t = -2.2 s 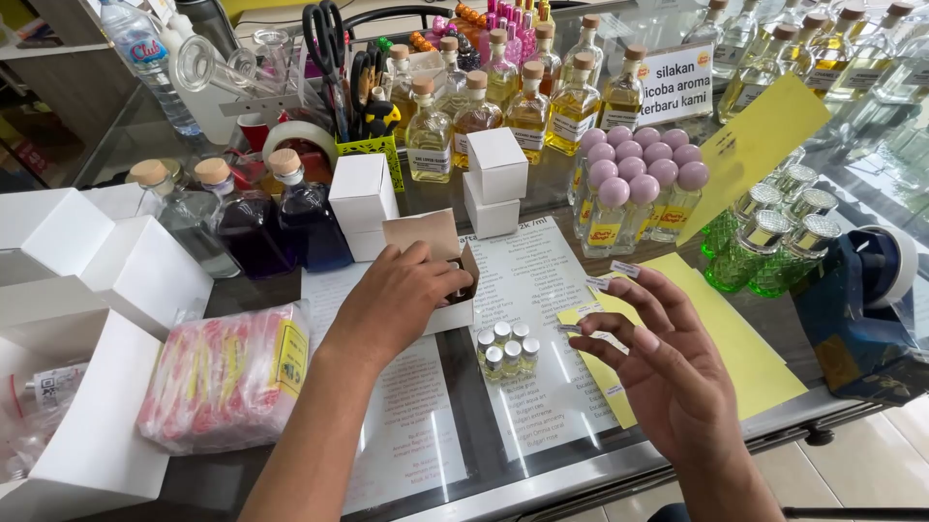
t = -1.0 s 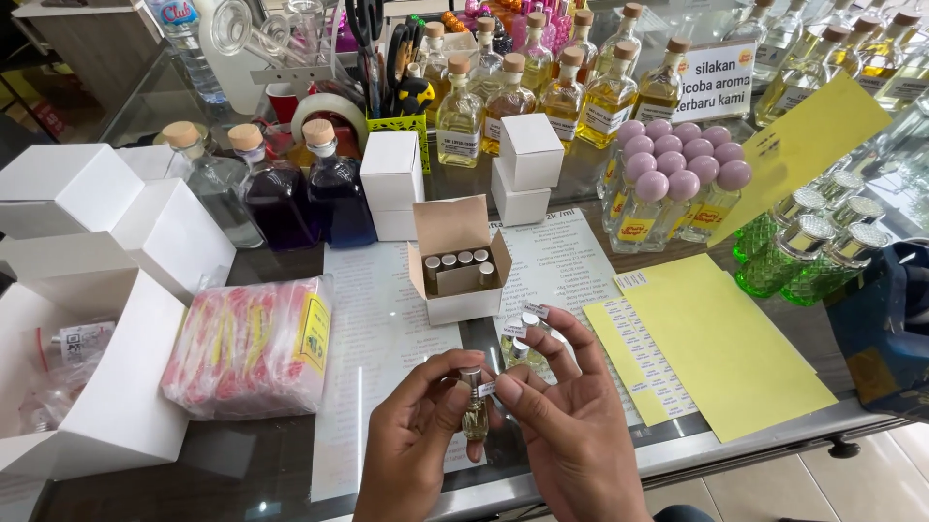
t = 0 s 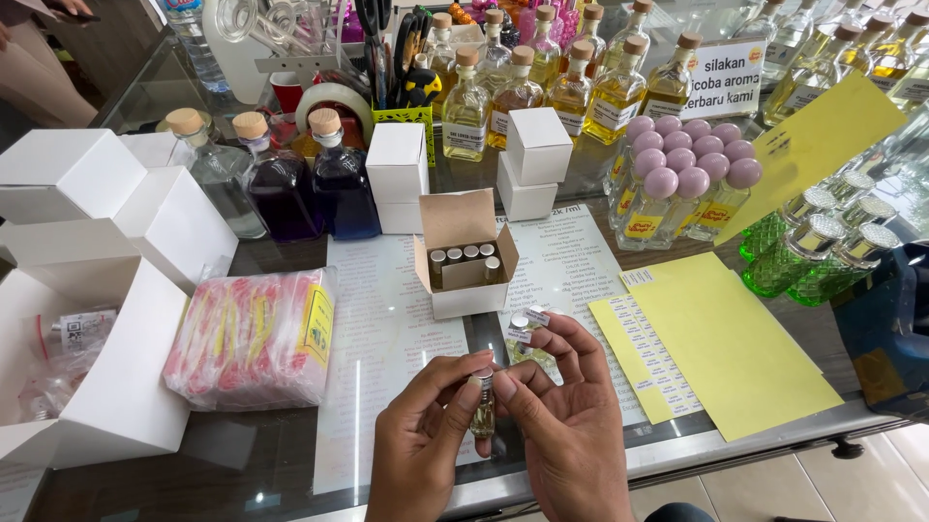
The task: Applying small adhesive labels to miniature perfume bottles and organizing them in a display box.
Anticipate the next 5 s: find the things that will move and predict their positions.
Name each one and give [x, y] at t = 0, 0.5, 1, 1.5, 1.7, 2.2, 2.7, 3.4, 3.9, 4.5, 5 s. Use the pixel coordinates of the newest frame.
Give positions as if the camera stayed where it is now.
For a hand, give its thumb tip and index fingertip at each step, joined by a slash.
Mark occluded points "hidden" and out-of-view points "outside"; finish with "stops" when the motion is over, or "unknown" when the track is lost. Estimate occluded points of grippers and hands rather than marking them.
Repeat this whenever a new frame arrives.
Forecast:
mini perfume vial with silver cap: [483, 405] [486, 407] [486, 404] [486, 405] [489, 411] [503, 430] [510, 447] [514, 451] [494, 409] [505, 360] [503, 357]
small white adhesive label: [485, 384] [487, 391] [488, 390] [487, 389] [489, 395] [504, 422] [509, 428] [515, 435] hidden hidden hidden
small white adhesive label: [518, 335] [521, 337] [527, 336] [525, 336] [530, 333] [511, 337] [499, 348] [493, 346] [557, 328] [603, 362] [607, 361]
small white adhesive label: [537, 316] [540, 318] [543, 319] [544, 318] [555, 319] [549, 301] [543, 305] [547, 297] [602, 295] [628, 321] [633, 319]
left hand: [478, 389]/[495, 362] [478, 390]/[495, 362] [476, 380]/[498, 361] [474, 381]/[499, 370] [478, 386]/[498, 373] [489, 414]/[510, 387] [492, 413]/[525, 401] [500, 419]/[528, 406] [478, 382]/[493, 342] [501, 358]/[515, 328] [454, 275]/[495, 257]
right hand: [505, 382]/[544, 322] [502, 385]/[549, 321] [501, 386]/[552, 323] [499, 389]/[554, 323] [504, 393]/[564, 324] [521, 409]/[559, 303] [524, 413]/[552, 307] [526, 427]/[556, 300] [584, 389]/[603, 299] [619, 370]/[637, 323] [625, 367]/[641, 321]

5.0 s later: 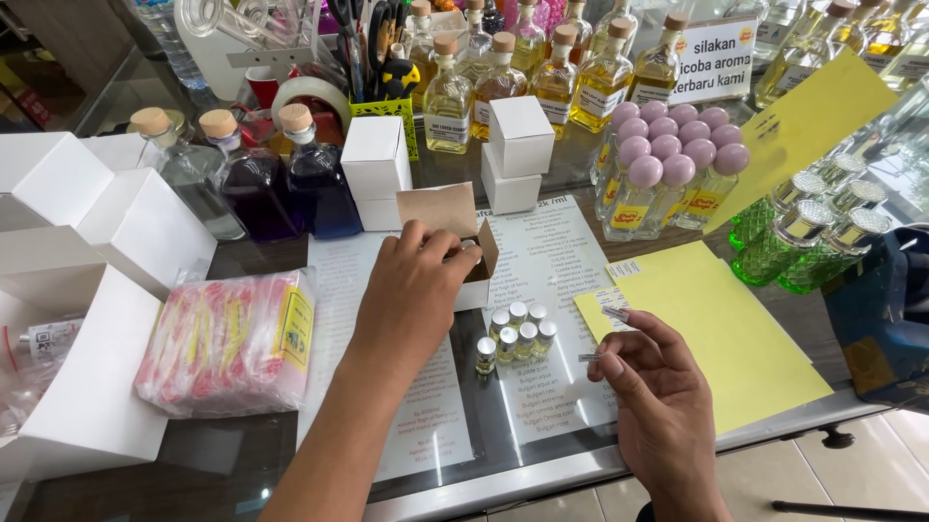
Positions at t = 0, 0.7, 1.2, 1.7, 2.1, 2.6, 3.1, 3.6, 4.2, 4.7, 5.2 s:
mini perfume vial with silver cap: [470, 252] [462, 290] [452, 332] [419, 430] [444, 438] [451, 434] [457, 434] [458, 438] [466, 439] [478, 454] [495, 481]
small white adhesive label: [589, 357] [590, 357] [569, 418] [484, 427] [455, 424] [454, 425] [456, 428] [457, 431] [465, 432] hidden hidden
small white adhesive label: [615, 313] [616, 311] [601, 343] [508, 365] [489, 381] [488, 387] [492, 391] [496, 391] [499, 387] [503, 356] [518, 349]
left hand: [433, 272]/[475, 253] [456, 274]/[484, 272] [422, 318]/[443, 314] [388, 387]/[423, 382] [429, 418]/[449, 397] [428, 428]/[456, 393] [435, 421]/[463, 403] [432, 422]/[463, 409] [441, 422]/[474, 408] [443, 424]/[492, 415] [479, 453]/[517, 443]
right hand: [607, 363]/[624, 315] [613, 361]/[625, 314] [636, 452]/[615, 346] [503, 426]/[520, 362] [479, 424]/[499, 379] [474, 431]/[498, 386] [468, 429]/[499, 391] [470, 427]/[506, 391] [478, 427]/[513, 388] [502, 444]/[540, 360] [500, 456]/[526, 352]

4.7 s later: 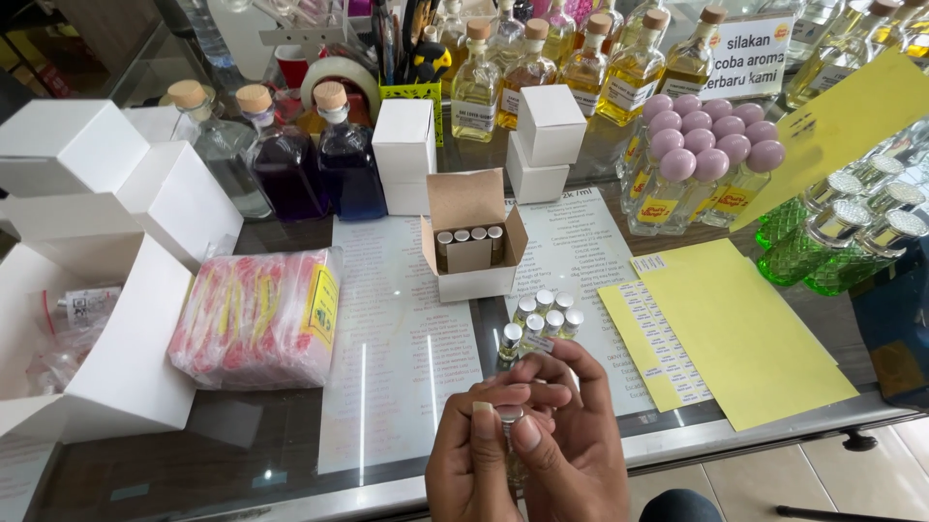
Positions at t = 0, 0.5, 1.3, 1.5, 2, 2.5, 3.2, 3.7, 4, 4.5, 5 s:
mini perfume vial with silver cap: [511, 439] [527, 467] [478, 353] stops
mini perfume vial with silver cap: [495, 241] [495, 241] [495, 241] [495, 241] [498, 244] [510, 250] [459, 207] [444, 174] [417, 145] [451, 254] [454, 256]
small white adhesive label: [539, 344] [556, 337] hidden hidden hidden hidden hidden [469, 167] [492, 163] [464, 235] [459, 238]
small open white cardboard box: [473, 248] [473, 248] [473, 248] [473, 248] [473, 248] [482, 246] [488, 242] [484, 239] [482, 202] stops
left hand: [483, 407]/[529, 401] [517, 438]/[551, 430] [481, 350]/[489, 331] [479, 355]/[486, 324] [435, 331]/[419, 292] [432, 310]/[425, 283] [473, 214]/[474, 193] [475, 176]/[470, 164] [438, 136]/[431, 134] [422, 234]/[477, 214] [432, 241]/[483, 219]
right hand: [539, 430]/[574, 350] [539, 442]/[560, 341] [502, 247]/[498, 209] [494, 240]/[462, 194] [499, 249]/[463, 178] [507, 253]/[482, 177] [489, 172]/[486, 132] [487, 168]/[487, 167] [504, 164]/[507, 154] [477, 233]/[467, 234] [465, 241]/[462, 241]

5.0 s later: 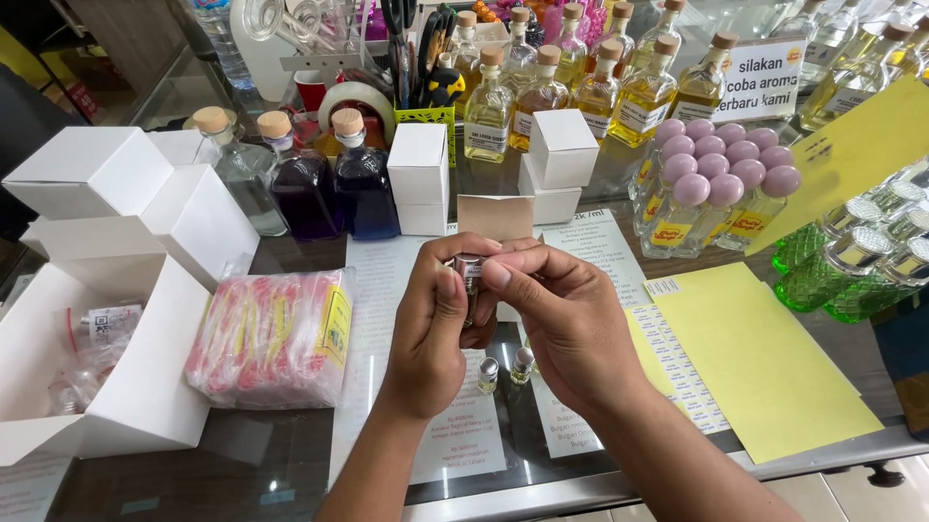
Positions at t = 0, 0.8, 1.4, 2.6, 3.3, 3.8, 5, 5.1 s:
mini perfume vial with silver cap: [467, 289] [477, 306] [474, 320] [459, 289] stops
small white adhesive label: [472, 270] [477, 285] [480, 296] [454, 264] [457, 263] [465, 273] stops
left hand: [445, 274]/[496, 251] [455, 278]/[504, 260] [457, 284]/[502, 243] [438, 251]/[472, 263] [439, 250]/[468, 266] [449, 257]/[483, 272] stops
right hand: [479, 273]/[475, 272] [478, 289]/[484, 279] [477, 304]/[473, 293] outside outside [621, 311]/[617, 242] [480, 270]/[467, 215] [478, 271]/[467, 220]

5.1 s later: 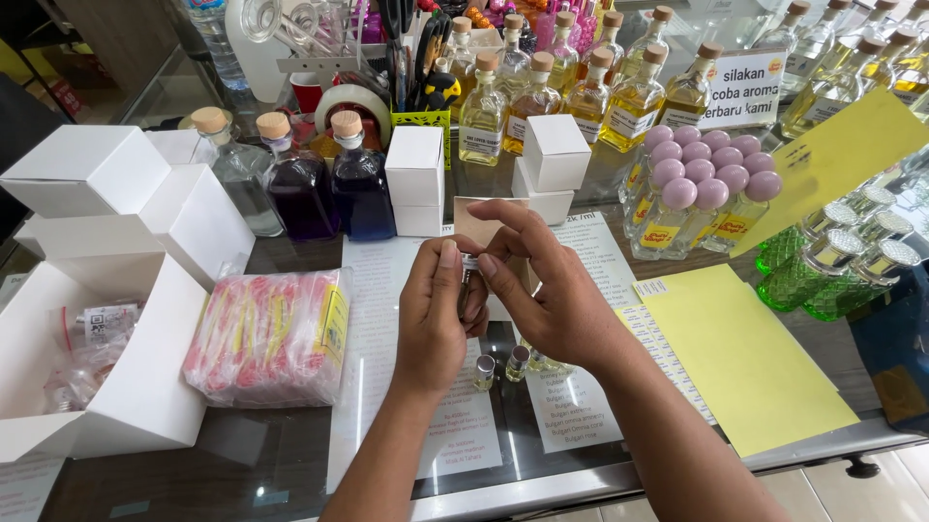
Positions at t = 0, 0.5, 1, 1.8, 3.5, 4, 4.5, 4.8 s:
mini perfume vial with silver cap: [485, 373] [485, 373] [485, 373] [485, 373] [421, 330] [422, 335] [409, 335] [418, 339]
mini perfume vial with silver cap: [467, 284] [445, 275] [467, 281] [437, 294] hidden hidden hidden hidden
small white adhesive label: [472, 264] [447, 254] hidden hidden hidden hidden hidden hidden
left hand: [453, 253]/[485, 259] [420, 250]/[456, 237] [461, 264]/[473, 248] [438, 270]/[422, 262] [412, 300]/[448, 304] [412, 305]/[450, 311] [399, 304]/[439, 311] [411, 305]/[449, 315]
right hand: [482, 263]/[472, 213] [472, 290]/[465, 273] [464, 309]/[476, 284] [467, 310]/[479, 283] unknown

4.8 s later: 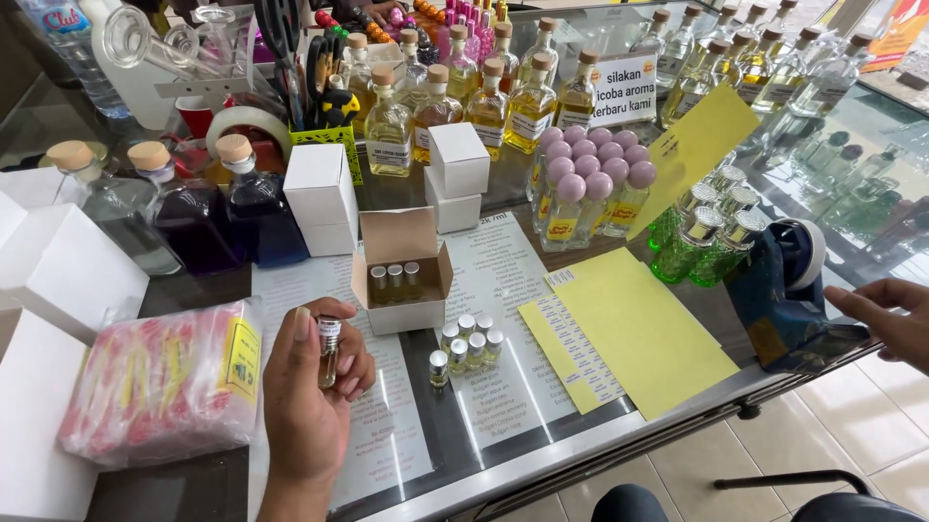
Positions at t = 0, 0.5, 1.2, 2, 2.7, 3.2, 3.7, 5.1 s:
right hand: [825, 291]/[852, 312] [831, 315]/[821, 284] [844, 300]/[843, 285] [858, 301]/[869, 300] [862, 343]/[868, 337] [897, 323]/[888, 322] [846, 312]/[845, 320] unknown

